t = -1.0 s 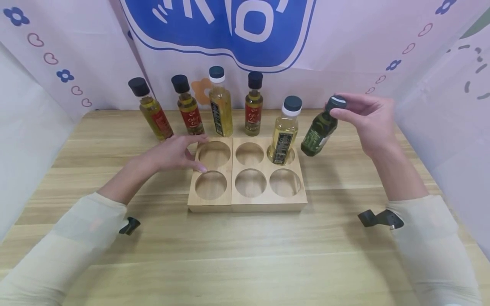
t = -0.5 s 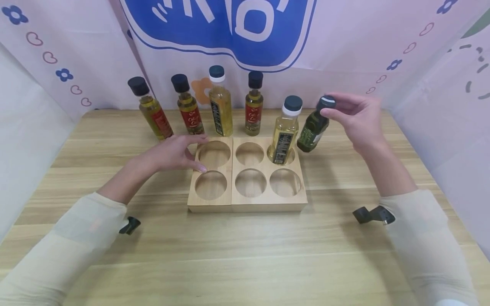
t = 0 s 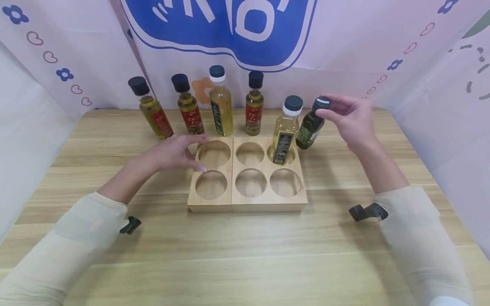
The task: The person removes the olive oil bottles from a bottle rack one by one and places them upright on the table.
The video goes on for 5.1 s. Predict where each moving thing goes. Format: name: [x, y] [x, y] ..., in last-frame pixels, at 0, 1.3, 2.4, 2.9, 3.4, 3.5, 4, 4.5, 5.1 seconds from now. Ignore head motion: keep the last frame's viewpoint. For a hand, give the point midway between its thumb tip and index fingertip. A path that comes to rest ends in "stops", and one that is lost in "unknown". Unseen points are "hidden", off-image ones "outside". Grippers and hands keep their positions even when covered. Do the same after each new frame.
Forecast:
small dark green olive oil bottle: [311, 125] [301, 116] hidden hidden hidden hidden hidden hidden hidden
right hand: [311, 105] [295, 102] [288, 99] [286, 99] [287, 98] [289, 97] [295, 90] [301, 88] [297, 93]

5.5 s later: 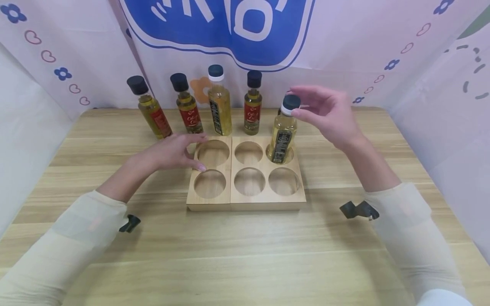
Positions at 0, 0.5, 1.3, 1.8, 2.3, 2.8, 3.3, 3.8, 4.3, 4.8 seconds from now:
tall clear olive oil bottle with black label: [285, 130] [284, 130] [285, 130] [285, 129] [286, 128] [288, 128] [289, 126] [291, 124] [296, 120] [303, 115]
right hand: [285, 103] [281, 107] [280, 106] [281, 104] [282, 102] [286, 100] [287, 98] [292, 93] [300, 84] [308, 78]

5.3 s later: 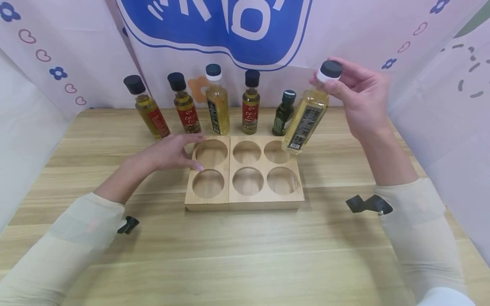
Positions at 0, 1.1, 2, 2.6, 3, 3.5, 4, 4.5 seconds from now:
tall clear olive oil bottle with black label: [310, 110] [322, 104] [318, 107] [318, 107] [318, 107] stops
right hand: [316, 73] [331, 69] [323, 77] stops

